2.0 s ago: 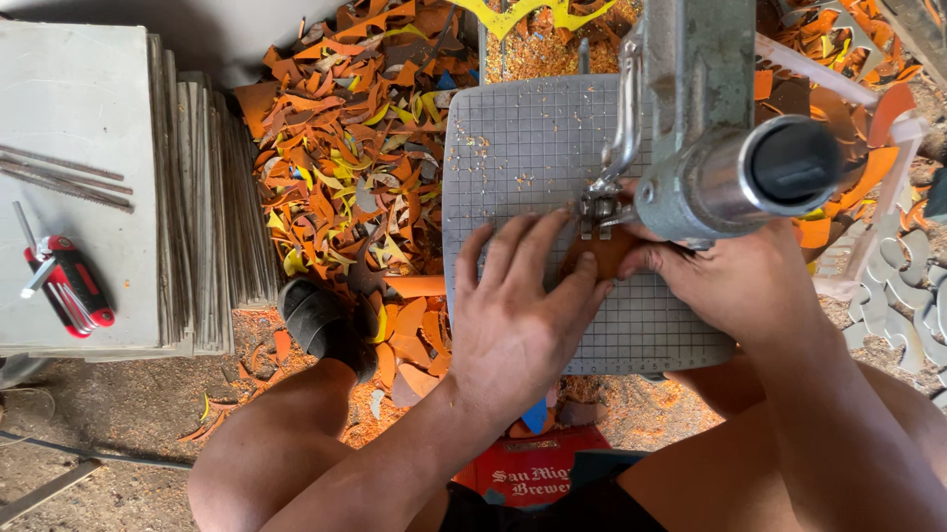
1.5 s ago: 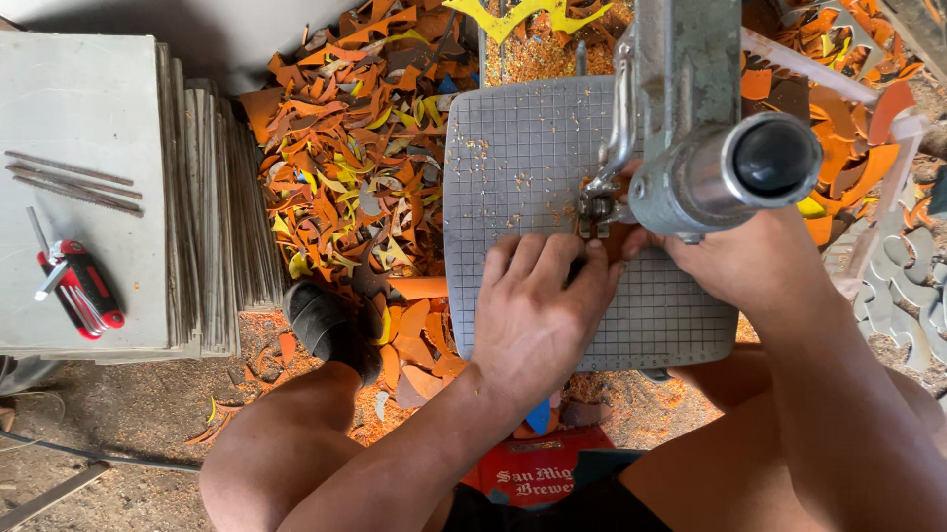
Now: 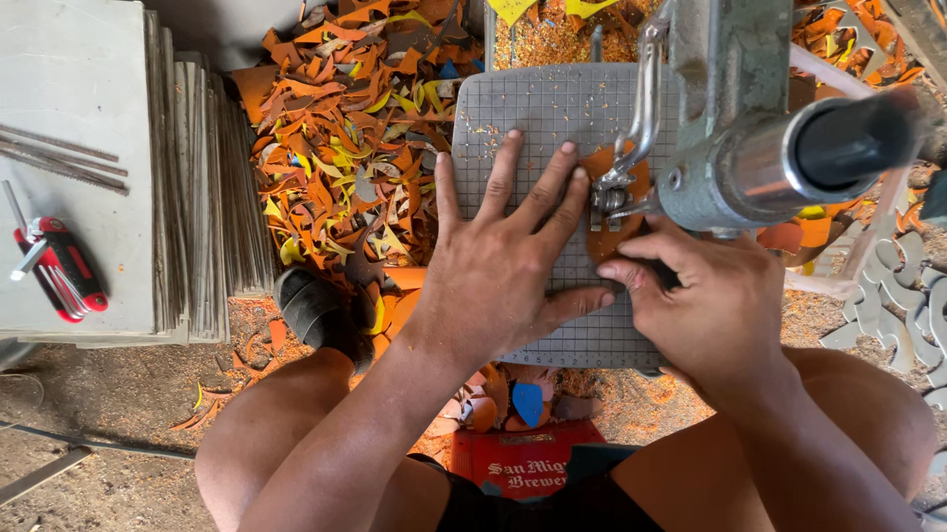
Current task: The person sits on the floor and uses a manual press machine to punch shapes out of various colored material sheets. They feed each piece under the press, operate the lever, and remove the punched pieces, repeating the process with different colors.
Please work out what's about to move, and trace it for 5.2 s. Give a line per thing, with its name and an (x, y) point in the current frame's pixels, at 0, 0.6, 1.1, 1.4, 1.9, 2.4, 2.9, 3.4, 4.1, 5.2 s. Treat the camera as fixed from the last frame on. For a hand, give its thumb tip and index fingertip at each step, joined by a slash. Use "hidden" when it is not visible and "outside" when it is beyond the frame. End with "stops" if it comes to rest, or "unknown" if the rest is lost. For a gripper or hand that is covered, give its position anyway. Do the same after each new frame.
orange rounded sheet piece: (616, 199) (606, 179) (595, 161) (592, 155) (584, 150) (581, 109) hidden hidden hidden hidden
orange tapered sheet piece: hidden hidden hidden hidden hidden hidden hidden hidden (556, 423) (635, 285)
left hand: (610, 304)/(581, 177) (614, 288)/(567, 171) (612, 281)/(559, 171) (611, 277)/(557, 173) (608, 264)/(547, 168) (520, 200)/(589, 148) (465, 120)/(457, 102) (485, 242)/(460, 176) (486, 233)/(459, 179) (595, 354)/(580, 291)
right hand: (608, 269)/(629, 250) (615, 257)/(641, 175) (628, 243)/(642, 168) (637, 237)/(642, 164) (646, 223)/(656, 173) (675, 158)/(675, 121) (881, 148)/(904, 151) (558, 343)/(558, 330) (566, 415)/(543, 392) (671, 325)/(683, 306)

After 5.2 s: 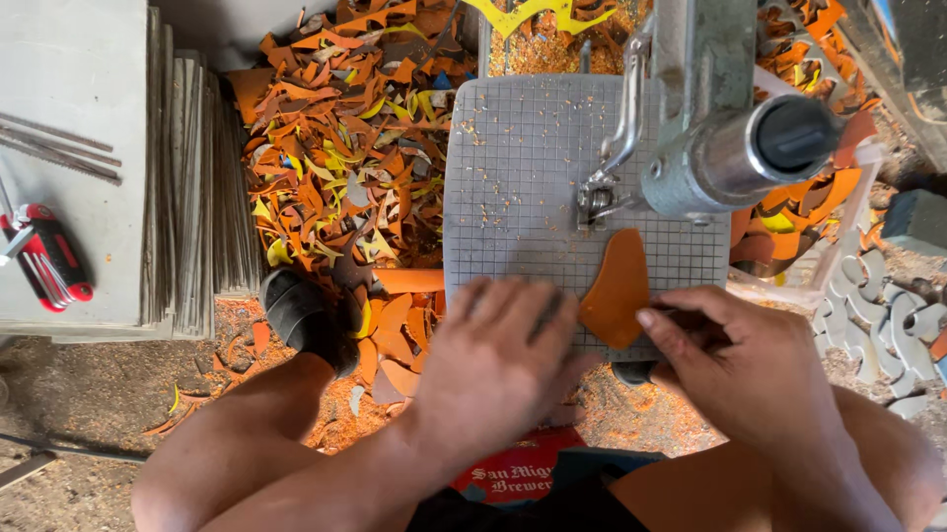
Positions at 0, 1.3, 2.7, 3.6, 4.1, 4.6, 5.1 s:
orange tapered sheet piece: (617, 288) (582, 261) (600, 250) (598, 229) (592, 207) (586, 178) (577, 161)
left hand: (579, 351)/(566, 289) (555, 317)/(549, 263) (615, 280)/(582, 243) (567, 329)/(560, 260) (579, 303)/(566, 202) (587, 274)/(564, 183) (594, 260)/(558, 175)
right hand: (651, 326)/(662, 309) (586, 295)/(596, 270) (639, 246)/(620, 222) (610, 283)/(614, 259) (608, 258)/(618, 238) (622, 234)/(630, 178) (640, 217)/(650, 172)

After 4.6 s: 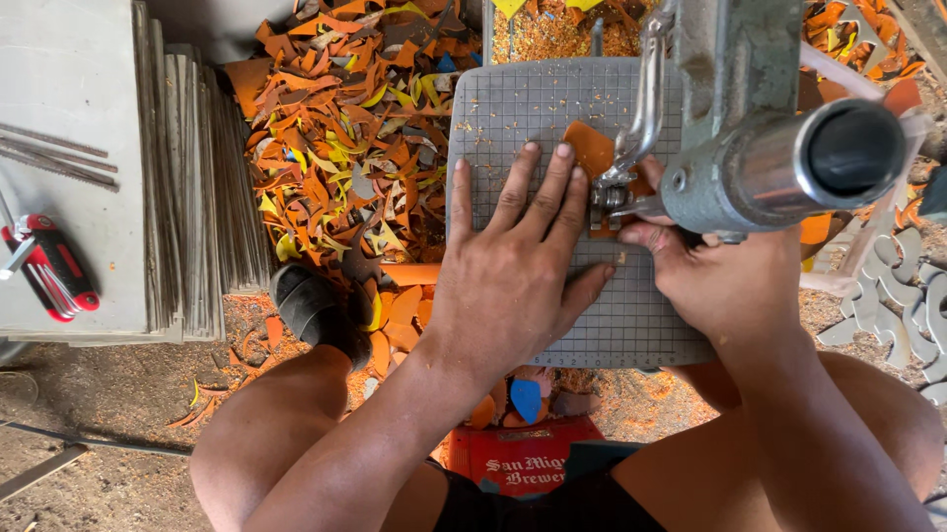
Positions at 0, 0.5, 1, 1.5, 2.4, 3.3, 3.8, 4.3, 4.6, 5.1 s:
orange tapered sheet piece: (599, 167) (589, 149) (591, 103) hidden hidden hidden hidden hidden hidden hidden
yellow sheet piece: hidden hidden hidden hidden hidden (599, 284) (589, 264) (589, 261) stops
left hand: (601, 271)/(575, 174) (609, 256)/(569, 166) (594, 235)/(594, 137) (465, 177)/(405, 108) (498, 214)/(446, 164) (583, 358)/(565, 287) (550, 327)/(547, 274) (554, 319)/(550, 268) (559, 321)/(552, 270) (586, 316)/(567, 267)
right hand: (639, 227)/(648, 166) (658, 207)/(670, 158) (666, 146)/(670, 114) (854, 119)/(877, 85) (520, 325)/(518, 299) (622, 276)/(642, 233) (599, 286)/(614, 256) (598, 279)/(614, 252) (601, 276)/(615, 249) (615, 267)/(622, 240)

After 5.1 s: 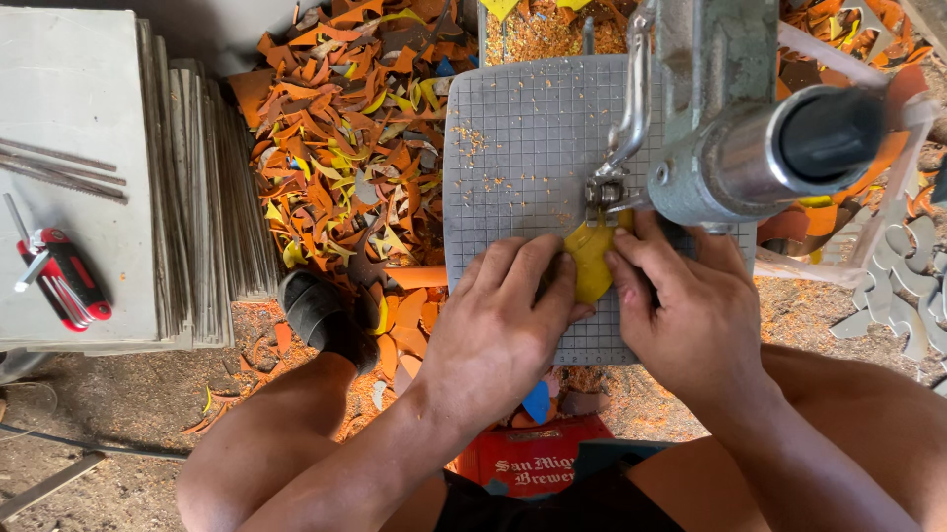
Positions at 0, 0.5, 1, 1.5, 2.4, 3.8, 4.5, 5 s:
yellow sheet piece: (592, 256) (605, 254) (614, 240) (612, 225) (602, 187) (588, 76) hidden hidden
left hand: (585, 313)/(565, 265) (615, 304)/(587, 253) (628, 286)/(591, 239) (594, 324)/(578, 226) (611, 285)/(572, 173) (596, 245)/(565, 122) (492, 232)/(441, 152) (500, 238)/(444, 159)
right hand: (614, 263)/(620, 237) (635, 250)/(627, 221) (641, 233)/(632, 195) (606, 286)/(632, 243) (639, 233)/(639, 199) (664, 168)/(667, 133) (732, 219)/(745, 195) (540, 342)/(549, 326)

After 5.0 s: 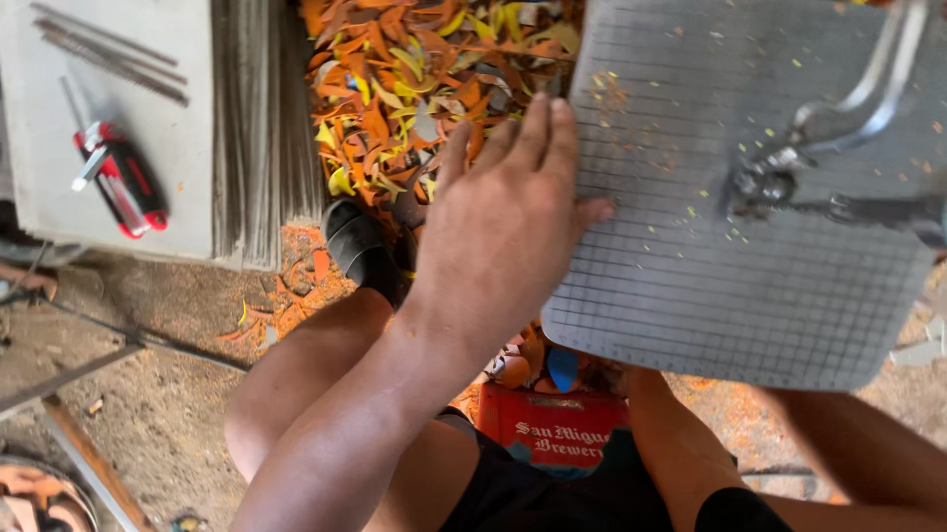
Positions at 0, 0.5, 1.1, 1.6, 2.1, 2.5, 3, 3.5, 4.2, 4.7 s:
brownish-orange curved sheet piece: hidden hidden hidden (642, 457) (774, 330) (742, 278) (678, 310) (746, 269) (839, 320) (849, 332)
left hand: (602, 207)/(557, 101) (611, 210)/(559, 107) (621, 197)/(560, 100) (616, 179)/(564, 85) (601, 183)/(557, 88) (597, 181)/(549, 87) (596, 179)/(548, 87) (703, 369)/(706, 289) (709, 331)/(720, 285) (711, 344)/(718, 293)
right hand: (588, 315)/(599, 299) (578, 304)/(591, 288) (590, 314)/(602, 298) (660, 423)/(643, 384) (844, 325)/(869, 275) (724, 350)/(709, 329) (668, 364)/(668, 305) (722, 296)/(810, 222) (889, 337)/outside (906, 345)/outside

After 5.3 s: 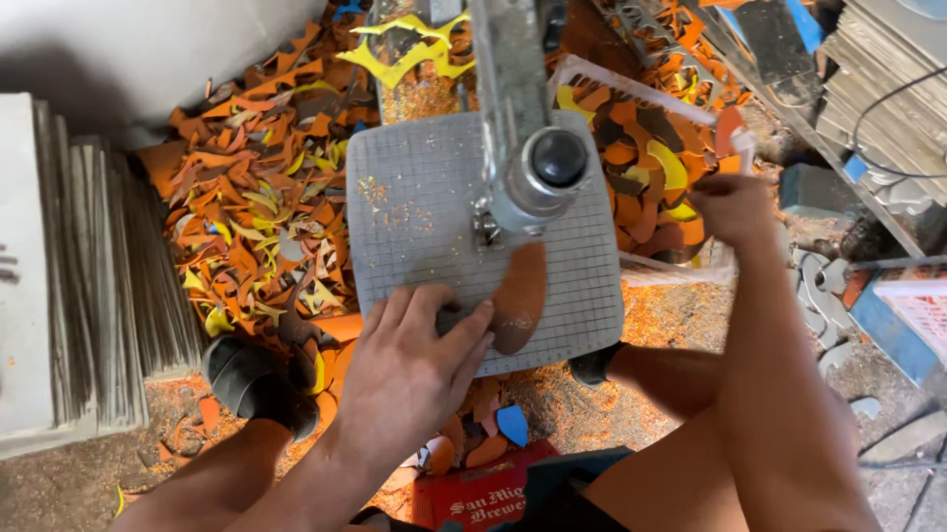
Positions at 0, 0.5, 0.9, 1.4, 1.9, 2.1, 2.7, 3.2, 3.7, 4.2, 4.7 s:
bright orange curved sheet piece: hidden hidden hidden hidden hidden hidden (596, 337) (531, 312) (529, 309) (525, 310) (520, 310)
left hand: (482, 343)/(489, 306) (483, 357)/(479, 324) (489, 356)/(482, 326) (493, 356)/(486, 325) (497, 345)/(485, 320) (500, 357)/(491, 334) (489, 356)/(493, 329) (511, 372)/(497, 329) (484, 370)/(497, 333) (519, 372)/(498, 317) (498, 377)/(489, 312)
right hand: (679, 185)/(688, 174) (633, 194)/(657, 197) (663, 242)/(650, 215) (619, 305)/(628, 281) (400, 390)/(407, 373) (372, 389)/(374, 367) (609, 341)/(604, 314) (544, 303)/(546, 253) (551, 292)/(567, 272) (577, 288)/(550, 269) (577, 280)/(553, 272)

